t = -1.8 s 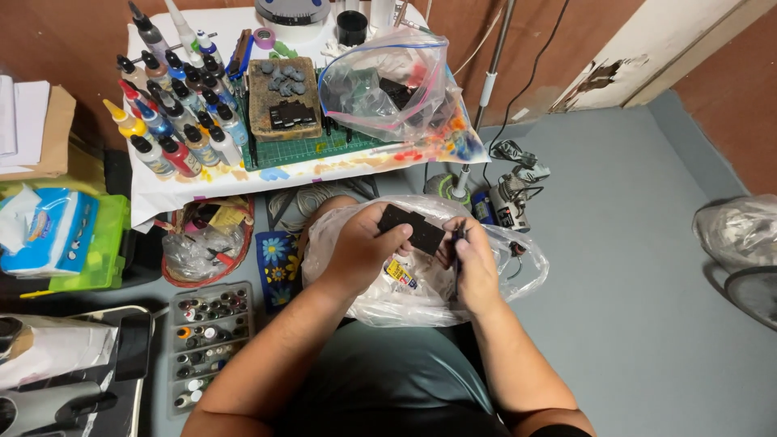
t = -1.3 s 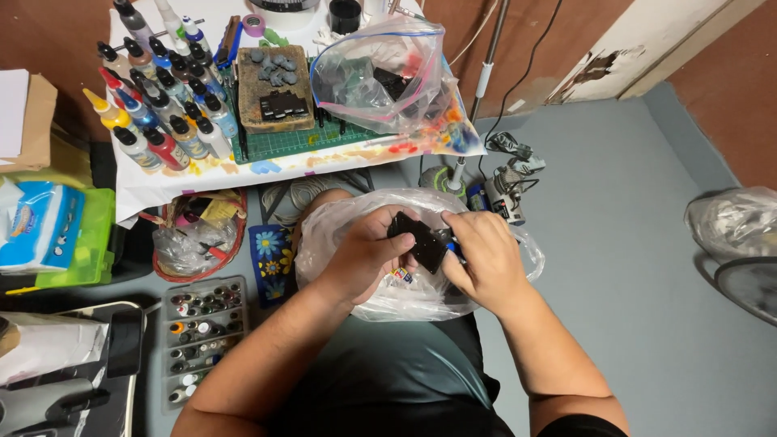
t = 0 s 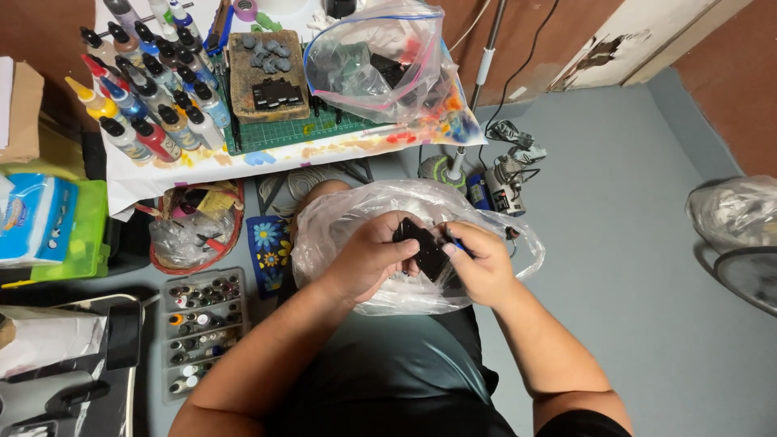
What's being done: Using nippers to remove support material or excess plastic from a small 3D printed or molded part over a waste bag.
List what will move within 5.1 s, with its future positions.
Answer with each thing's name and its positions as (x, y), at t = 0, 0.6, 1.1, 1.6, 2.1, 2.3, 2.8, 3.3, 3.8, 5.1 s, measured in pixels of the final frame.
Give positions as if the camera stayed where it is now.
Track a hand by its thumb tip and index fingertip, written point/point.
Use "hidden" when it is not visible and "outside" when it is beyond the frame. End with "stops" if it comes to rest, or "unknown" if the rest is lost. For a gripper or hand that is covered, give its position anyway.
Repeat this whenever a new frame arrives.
blue-handled nippers: (455, 244) (456, 242) (454, 240) (455, 244) (456, 249) (457, 257) (488, 248) (454, 252) (448, 254) (450, 265)
flat black rectangular plastic part: (421, 248) (420, 243) (422, 244) (423, 246) (426, 249) (428, 252) (403, 249) (405, 259) (399, 264) (249, 73)
left hand: (419, 243)/(426, 227) (418, 238)/(421, 223) (417, 239)/(424, 224) (420, 240)/(426, 227) (423, 243)/(428, 228) (425, 249)/(430, 235) (402, 245)/(408, 233) (404, 255)/(412, 231) (400, 263)/(407, 234) (246, 81)/(246, 61)
right hand: (445, 245)/(436, 234) (446, 248)/(448, 216) (447, 243)/(451, 214) (451, 241)/(453, 216) (454, 247)/(446, 227) (446, 253)/(439, 240) (481, 258)/(474, 243) (440, 250)/(440, 228) (438, 258)/(437, 232) (433, 272)/(436, 236)

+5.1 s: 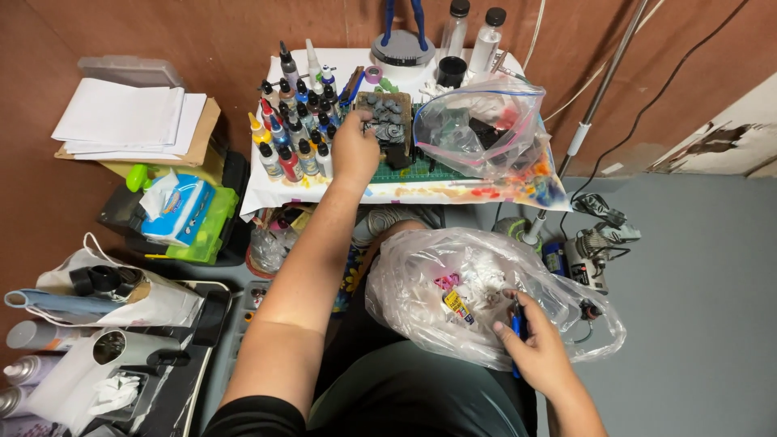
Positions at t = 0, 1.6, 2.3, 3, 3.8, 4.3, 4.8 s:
blue-handled nippers: (517, 323) (416, 298) (455, 291) (532, 315) (531, 314) (537, 312) (524, 315)
flat black rectangular plastic part: (371, 125) (388, 141) stops
small black notched plastic part: hidden hidden hidden hidden hidden (503, 127) (482, 277)
right hand: (499, 325)/(507, 291) (456, 272)/(458, 260) (474, 280)/(465, 277) (540, 299)/(516, 290) (536, 313)/(510, 299) (538, 317)/(521, 304) (517, 322)/(509, 305)

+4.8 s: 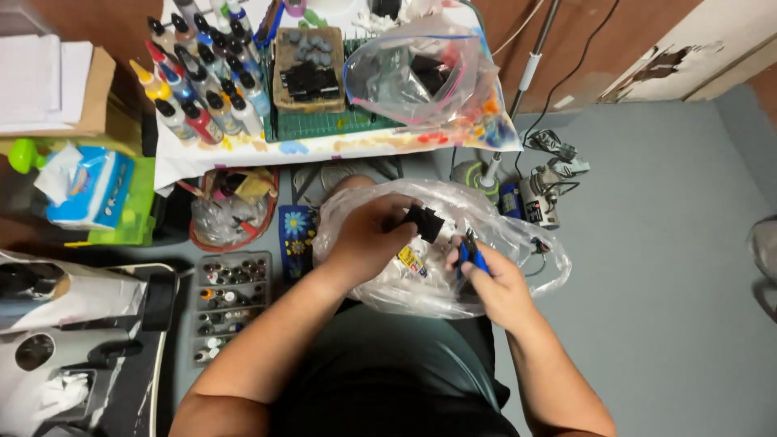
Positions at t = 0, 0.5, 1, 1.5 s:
blue-handled nippers: (471, 254) (466, 262) (456, 256) (456, 257)

